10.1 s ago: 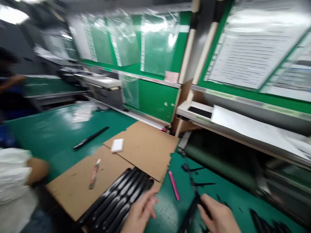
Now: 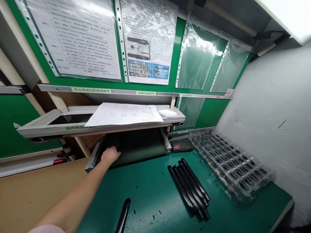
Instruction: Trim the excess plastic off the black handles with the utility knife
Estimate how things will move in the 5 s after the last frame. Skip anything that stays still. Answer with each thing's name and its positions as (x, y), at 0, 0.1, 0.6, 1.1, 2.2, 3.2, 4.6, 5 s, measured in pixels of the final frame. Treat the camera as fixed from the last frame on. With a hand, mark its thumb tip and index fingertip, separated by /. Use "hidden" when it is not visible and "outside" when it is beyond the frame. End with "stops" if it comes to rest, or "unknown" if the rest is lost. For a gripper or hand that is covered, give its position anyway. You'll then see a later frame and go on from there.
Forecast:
black plastic handle with hinge: hidden hidden (127, 191) outside outside outside outside outside
left hand: (122, 150)/(119, 148) (121, 150)/(119, 149) (128, 213)/(132, 194) outside outside outside outside outside/(104, 224)

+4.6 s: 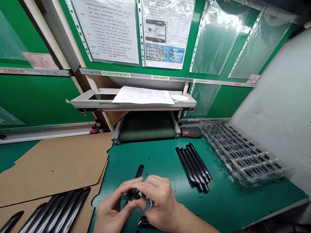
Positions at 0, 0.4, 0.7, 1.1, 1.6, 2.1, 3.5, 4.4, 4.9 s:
pink utility knife: hidden (142, 222) (142, 218) (141, 221) outside outside outside outside outside
black plastic handle with hinge: (132, 194) (119, 186) (109, 189) (109, 204) (102, 220) (95, 231) (86, 231) outside outside
left hand: (136, 196)/(135, 183) (124, 169)/(127, 166) (118, 172)/(116, 168) (121, 181)/(118, 178) (112, 196)/(107, 192) (101, 206)/(106, 198) (90, 206)/(99, 214) (97, 211)/(105, 221) (86, 216)/(109, 194)
right hand: (132, 202)/(129, 187) outside/(124, 210) (136, 220)/(127, 227) outside outside outside outside outside outside

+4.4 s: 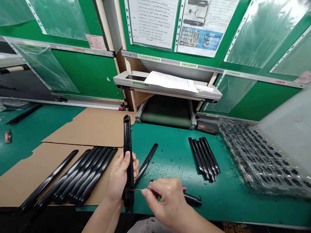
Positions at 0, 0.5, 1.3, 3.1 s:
pink utility knife: (159, 190) (160, 188) (146, 196) (160, 145)
black plastic handle with hinge: (128, 164) (128, 168) (120, 171) (95, 170)
left hand: (133, 151)/(135, 161) (126, 151)/(138, 145) (121, 156)/(131, 153) (118, 157)/(118, 155)
right hand: (145, 189)/(152, 205) (147, 190)/(152, 195) (146, 191)/(144, 206) (158, 145)/(153, 150)

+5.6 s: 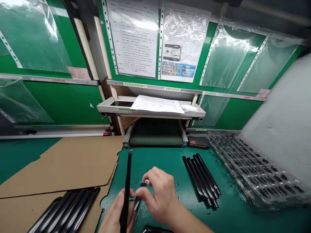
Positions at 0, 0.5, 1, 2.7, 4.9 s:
pink utility knife: (147, 183) (148, 184) (141, 189) (149, 175) (155, 170)
black plastic handle with hinge: hidden hidden (127, 210) hidden (133, 194)
right hand: (139, 184)/(143, 184) (127, 192)/(145, 188) (118, 230)/(131, 195) (136, 173)/(139, 188) (141, 172)/(153, 183)

